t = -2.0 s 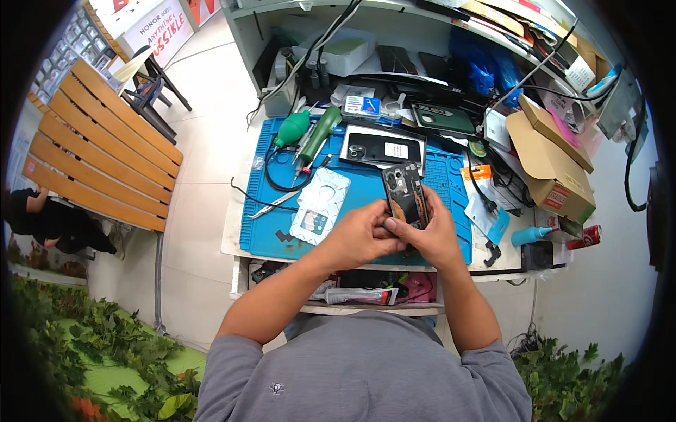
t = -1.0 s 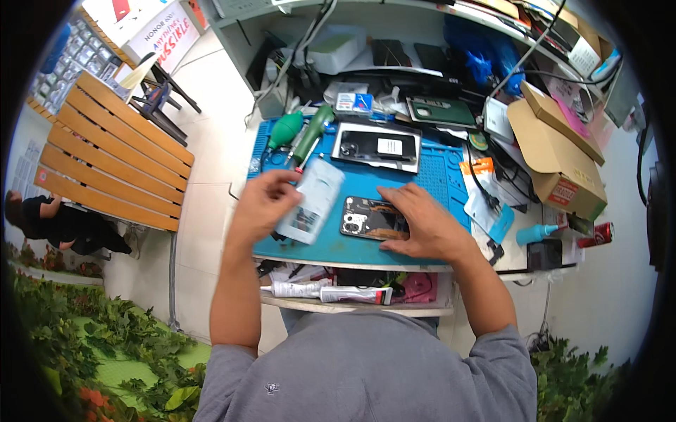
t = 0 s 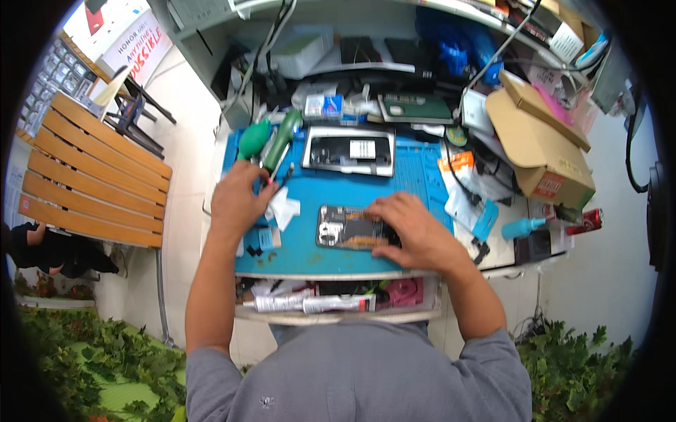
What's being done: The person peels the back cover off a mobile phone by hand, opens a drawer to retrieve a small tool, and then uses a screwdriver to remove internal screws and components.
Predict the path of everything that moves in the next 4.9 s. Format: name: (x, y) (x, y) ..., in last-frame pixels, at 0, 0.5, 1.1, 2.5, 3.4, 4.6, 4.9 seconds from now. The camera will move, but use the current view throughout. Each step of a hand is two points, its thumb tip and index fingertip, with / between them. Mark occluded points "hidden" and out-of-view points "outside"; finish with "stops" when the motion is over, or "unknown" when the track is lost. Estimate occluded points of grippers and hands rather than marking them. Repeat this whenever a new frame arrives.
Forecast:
black phone back cover: (350, 151) (349, 150) (350, 135) (374, 141) stops
left hand: (274, 186)/(264, 177) (309, 160)/(310, 147) (313, 147)/(326, 133) (345, 134)/(341, 131) (341, 146)/(336, 141) (344, 146)/(336, 141) (343, 138)/(340, 136)
right hand: (379, 252)/(371, 213) (383, 194)/(383, 168) (384, 151)/(376, 140) (363, 139)/(359, 131) (357, 150)/(353, 149) (359, 152)/(357, 139) (367, 145)/(365, 138)

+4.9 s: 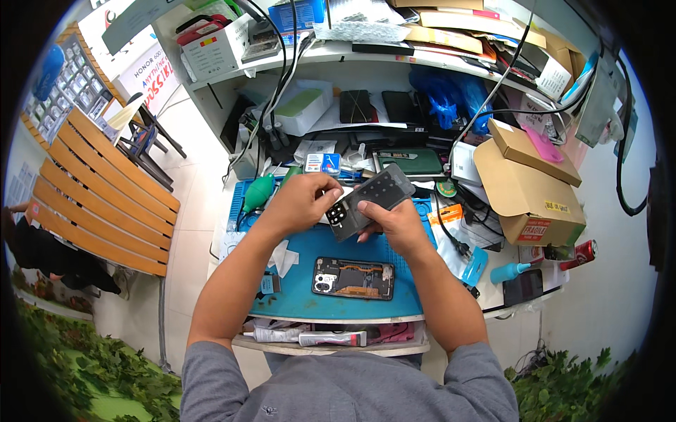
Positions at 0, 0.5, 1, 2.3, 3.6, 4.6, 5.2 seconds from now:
black phone back cover: (369, 200) (361, 208) (343, 186) (342, 211) stops
small screwdriver with pink cap: (265, 240) (265, 240) (265, 240) (265, 240) (269, 235) (273, 261) (321, 242)
left hand: (339, 195)/(336, 193) (345, 196)/(341, 204) (322, 177)/(327, 173) (258, 211)/(256, 204) (277, 237)/(268, 232) (283, 265)/(282, 257) (329, 253)/(317, 210)
right hand: (360, 203)/(359, 195) (355, 214)/(352, 202) (382, 184)/(384, 175) (347, 296)/(347, 257) (361, 296)/(362, 257) outside (368, 303)/(366, 262)

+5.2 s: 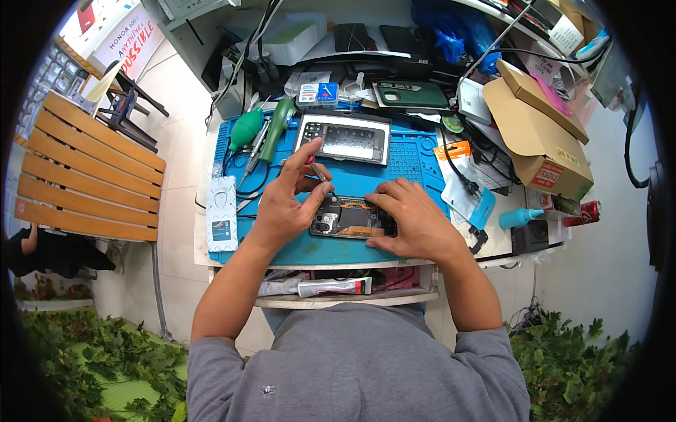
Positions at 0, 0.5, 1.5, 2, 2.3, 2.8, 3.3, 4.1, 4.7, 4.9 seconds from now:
small screwdriver with pink cap: (320, 174) (325, 180) (326, 182) (323, 183) (328, 186) (324, 185) (322, 184) (320, 184) (314, 182) (314, 181)
left hand: (328, 188)/(314, 140) (330, 191)/(326, 151) (329, 187)/(343, 152) (330, 189)/(343, 151) (328, 193)/(342, 150) (329, 185)/(341, 145) (323, 189)/(335, 148) (323, 189)/(328, 143) stops
right hand: (373, 245)/(370, 199) (375, 243)/(371, 199) (392, 237)/(380, 188) (360, 200)/(355, 188) (363, 196)/(356, 195) (384, 150)/(372, 145) (370, 175)/(358, 169) (376, 173)/(379, 162) (357, 229)/(350, 191) (352, 210)/(347, 174)

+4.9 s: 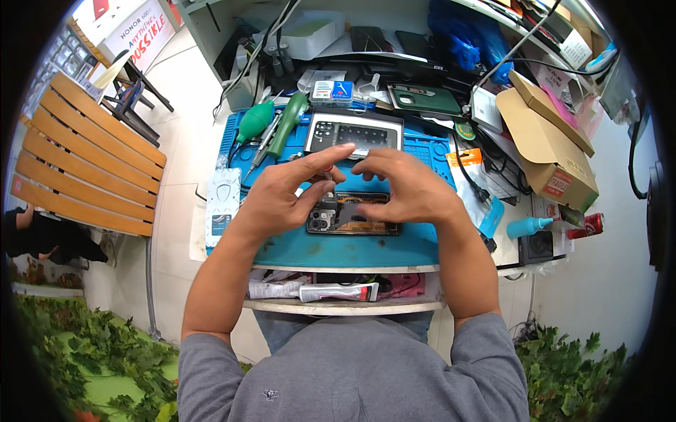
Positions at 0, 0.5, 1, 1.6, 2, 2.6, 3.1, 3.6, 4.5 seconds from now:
small screwdriver with pink cap: (330, 175) (326, 172) (325, 174) (293, 134) (317, 310) (218, 174) (246, 217) (272, 196) (213, 183)
white desk drawer: (342, 291) (342, 291) (342, 291) (342, 291) (324, 292) hidden hidden hidden hidden
left hand: (332, 186)/(346, 140) (329, 183)/(343, 139) (333, 193)/(343, 138) (300, 149)/(296, 106) (322, 327)/(316, 313) (240, 161)/(261, 176) (264, 245)/(255, 214) (278, 197)/(268, 192) (242, 206)/(210, 179)
right hand: (363, 212)/(359, 174) (359, 195)/(350, 187) (357, 196)/(349, 188) (349, 192)/(349, 185) (344, 172)/(346, 167) (347, 178)/(347, 175) (356, 177)/(356, 173) stops

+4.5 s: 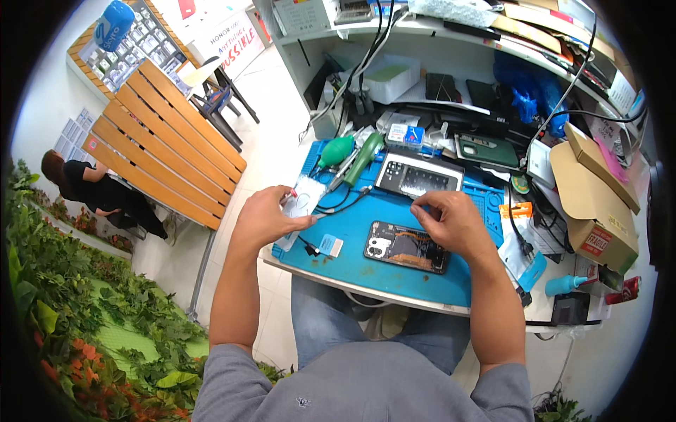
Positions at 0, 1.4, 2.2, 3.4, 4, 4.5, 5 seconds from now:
white printed flat packet: (299, 209) (277, 39) (273, 35) hidden hidden hidden hidden
small screwdriver with pink cap: (288, 197) hidden hidden (243, 11) (273, 114) (343, 199) (370, 212)
left hand: (310, 222)/(286, 193) (276, 33)/(252, 35) (270, 15)/(263, 11) (256, 12)/(250, 8) (275, 93)/(305, 102) (365, 210)/(364, 189) (383, 226)/(369, 178)
right hand: (416, 212)/(417, 209) (411, 215)/(413, 213) (414, 212)/(417, 209) (439, 187)/(440, 188) (424, 212)/(423, 208) (415, 218)/(415, 214) (416, 217)/(416, 213)

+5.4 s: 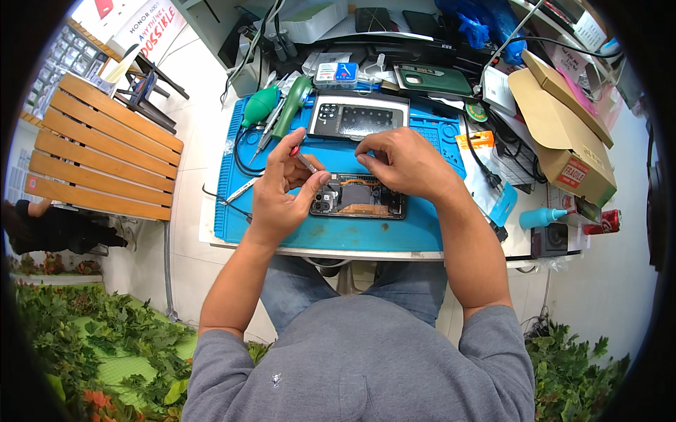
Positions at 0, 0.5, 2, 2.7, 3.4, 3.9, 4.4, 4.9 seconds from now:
small screwdriver with pink cap: (307, 165) (313, 170) (302, 156) (271, 163) hidden hidden hidden hidden
small blade with light blue wrapper: (274, 211) (274, 211) (274, 211) (271, 211) (319, 194) (321, 196) stops
left hand: (326, 177)/(299, 128) (327, 184)/(312, 139) (301, 161)/(304, 156) (272, 224)/(269, 200) (319, 186)/(307, 179) (323, 190)/(310, 183) (324, 189)/(312, 184) (328, 188)/(315, 177)
right hand: (364, 160)/(363, 155) (366, 161)/(365, 156) (366, 158)/(366, 151) (365, 158)/(365, 153) (363, 159)/(364, 154) (363, 163)/(364, 157) (361, 186)/(364, 174) (360, 186)/(364, 175)

